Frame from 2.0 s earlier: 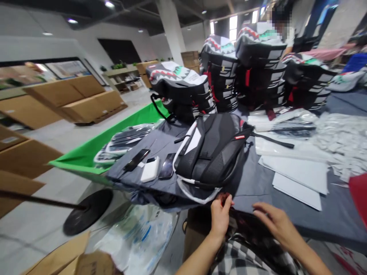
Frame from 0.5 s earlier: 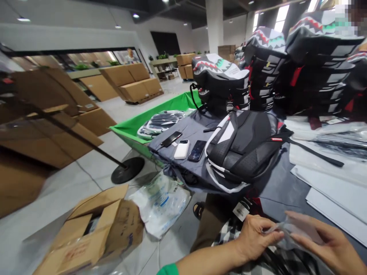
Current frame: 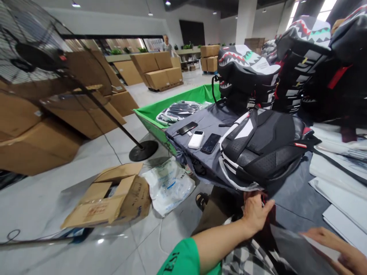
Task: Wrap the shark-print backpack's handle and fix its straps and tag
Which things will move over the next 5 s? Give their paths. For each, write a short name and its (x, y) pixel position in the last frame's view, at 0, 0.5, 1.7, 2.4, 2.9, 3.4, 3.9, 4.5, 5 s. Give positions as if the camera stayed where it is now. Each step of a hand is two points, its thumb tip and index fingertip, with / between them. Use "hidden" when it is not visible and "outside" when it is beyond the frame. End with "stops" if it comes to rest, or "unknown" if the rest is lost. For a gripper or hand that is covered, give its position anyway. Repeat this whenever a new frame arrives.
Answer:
small translucent plastic bag: (298, 233) (287, 221) (271, 208) (270, 208) (263, 205) (259, 203) (260, 201) (269, 220) (260, 209)
black and red hang tags: (265, 225) (261, 233) (268, 219) (269, 219) (264, 211) hidden hidden (262, 220) hidden
left hand: (270, 202)/(267, 197) (265, 202)/(262, 211) (257, 194)/(253, 194) (259, 191)/(255, 186) (259, 188)/(255, 186) (259, 191)/(258, 188) (258, 187)/(255, 189) (262, 191)/(260, 190) (265, 191)/(266, 190)

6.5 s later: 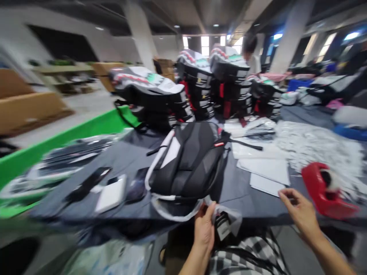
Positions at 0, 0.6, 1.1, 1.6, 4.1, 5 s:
black shark-print backpack: (188, 162) (188, 162) (188, 162) (188, 162) (209, 164) (195, 161)
left hand: (215, 202)/(210, 201) (211, 200)/(208, 197) (216, 201)/(211, 198) (212, 201)/(211, 196) (163, 138)/(160, 140) (142, 131)/(139, 140)
right hand: (282, 192)/(282, 194) (357, 203)/(360, 211) (243, 202)/(247, 211) (211, 196)/(217, 197) unknown

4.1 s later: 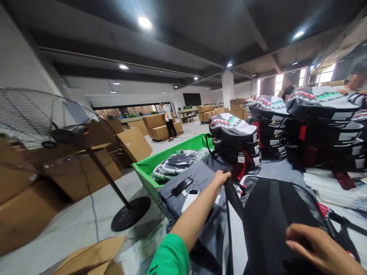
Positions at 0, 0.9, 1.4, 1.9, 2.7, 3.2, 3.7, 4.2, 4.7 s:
black shark-print backpack: (278, 228) (261, 216) (277, 223) (285, 228) (280, 224) (276, 222) (273, 227) (274, 242) (281, 256)
left hand: (232, 175)/(229, 175) (221, 168)/(217, 174) (237, 162)/(233, 170) (276, 186)/(272, 179) (300, 240)/(299, 240) unknown

